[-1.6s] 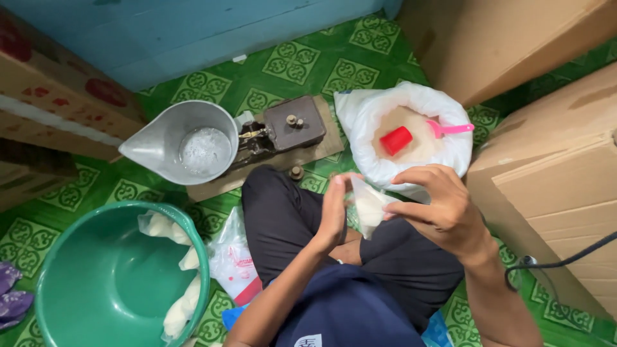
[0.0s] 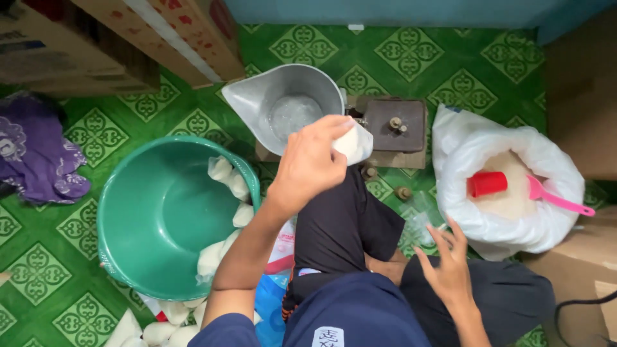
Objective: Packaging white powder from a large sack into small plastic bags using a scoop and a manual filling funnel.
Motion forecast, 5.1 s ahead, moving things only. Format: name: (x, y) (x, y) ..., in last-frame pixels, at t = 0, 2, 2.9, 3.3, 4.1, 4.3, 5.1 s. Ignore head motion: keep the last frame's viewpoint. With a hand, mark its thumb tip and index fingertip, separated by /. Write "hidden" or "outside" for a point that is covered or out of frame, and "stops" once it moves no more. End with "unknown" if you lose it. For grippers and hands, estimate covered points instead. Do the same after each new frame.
small clear plastic bag of white powder: (354, 143) (337, 113) (313, 108) stops
red plastic cup: (487, 184) (487, 184) (483, 174) (494, 166) (505, 171) (506, 177) (479, 112)
left hand: (331, 153)/(349, 127) (330, 124)/(338, 110) (331, 152)/(311, 152) (328, 148)/(315, 148) (328, 149)/(316, 148) (328, 148)/(314, 148) (333, 150)/(321, 147)
right hand: (417, 252)/(430, 227) (449, 324)/(465, 324) (472, 187)/(505, 175) (479, 176)/(514, 165) (500, 179)/(523, 175) (508, 181)/(529, 183) (482, 116)/(509, 105)

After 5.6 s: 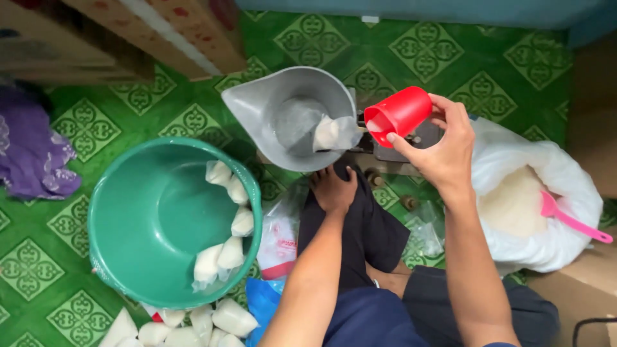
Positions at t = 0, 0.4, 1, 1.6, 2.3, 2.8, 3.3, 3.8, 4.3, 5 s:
red plastic cup: (397, 115) (354, 114) (339, 113) (356, 113) (514, 167) (610, 217) (574, 197) (601, 216) (616, 227) (486, 141)
right hand: (388, 138)/(428, 97) (359, 145)/(393, 95) (352, 143)/(384, 96) (358, 143)/(396, 99) (477, 180)/(514, 160) (522, 215)/(573, 206) (502, 203)/(541, 187) (525, 211)/(555, 209) (546, 222)/(576, 218) (458, 152)/(490, 120)

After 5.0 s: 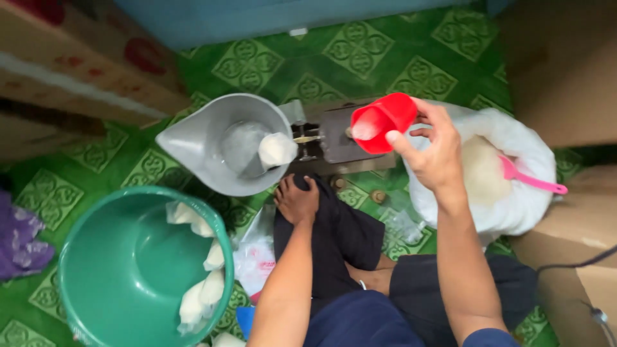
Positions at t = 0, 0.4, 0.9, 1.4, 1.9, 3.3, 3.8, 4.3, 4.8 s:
red plastic cup: (383, 122) (296, 126) (275, 130) (272, 128) (305, 130) (471, 173) (480, 173) (502, 177) (489, 158)
right hand: (386, 137)/(409, 101) (294, 156)/(315, 101) (279, 160)/(287, 105) (277, 159)/(285, 104) (305, 149)/(325, 109) (455, 181)/(490, 175) (467, 173)/(486, 178) (500, 184)/(523, 183) (493, 163)/(510, 157)

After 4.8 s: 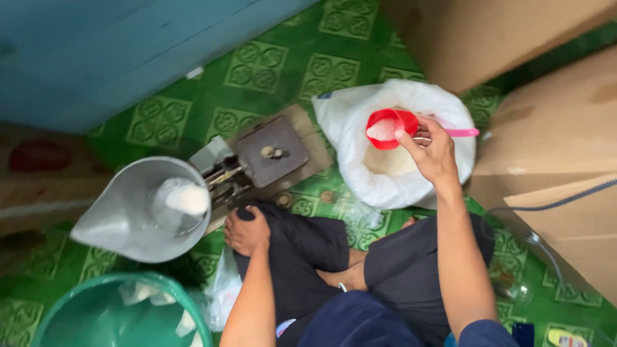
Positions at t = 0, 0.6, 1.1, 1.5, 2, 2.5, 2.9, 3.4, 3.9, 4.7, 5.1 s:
red plastic cup: (391, 128) (234, 163) (177, 184) (167, 189) (163, 190) (198, 178) (282, 157) (439, 137) (397, 134) (404, 138) (415, 137)
right hand: (393, 134)/(411, 120) (239, 183)/(249, 137) (191, 211)/(182, 157) (186, 213)/(165, 165) (185, 214)/(159, 166) (205, 202)/(210, 152) (287, 172)/(299, 140) (421, 148)/(458, 134) (386, 154)/(414, 126) (398, 149)/(418, 135) (409, 144)/(431, 132)

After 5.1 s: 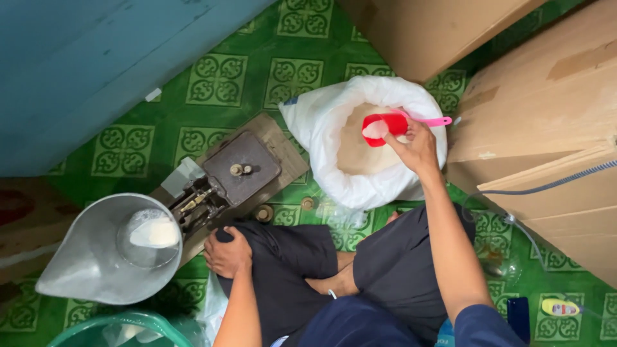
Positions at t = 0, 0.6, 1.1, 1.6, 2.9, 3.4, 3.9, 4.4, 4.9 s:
red plastic cup: (384, 128) (293, 145) (168, 213) (130, 232) (131, 232) (178, 207) (311, 153) (364, 141) (347, 141)
right hand: (379, 136)/(400, 121) (295, 156)/(312, 124) (176, 237)/(174, 183) (148, 256)/(128, 204) (150, 256)/(127, 208) (187, 226)/(189, 179) (313, 167)/(330, 139) (358, 158)/(379, 128) (338, 161)/(356, 134)

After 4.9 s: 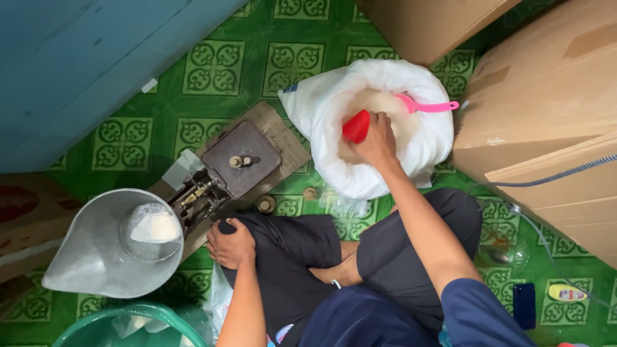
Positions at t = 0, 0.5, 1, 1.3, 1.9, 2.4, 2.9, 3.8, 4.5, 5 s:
red plastic cup: (357, 126) (380, 126) (406, 126) (421, 126) (435, 127) (439, 127) (438, 128) (371, 121) (225, 170) (164, 211)
left hand: (228, 222)/(221, 222) (227, 222)/(220, 222) (231, 219)/(223, 223) (233, 214)/(227, 221) (221, 209)/(218, 217) (223, 209)/(221, 216) (228, 213)/(226, 218) (238, 218)/(230, 221) (239, 220)/(235, 221) (239, 220)/(235, 222)
right hand: (348, 147)/(367, 119) (377, 137)/(394, 124) (413, 136)/(421, 124) (427, 135)/(434, 125) (443, 135)/(450, 128) (444, 137)/(451, 128) (442, 135)/(447, 127) (378, 129)/(384, 110) (231, 185)/(236, 141) (183, 234)/(162, 183)

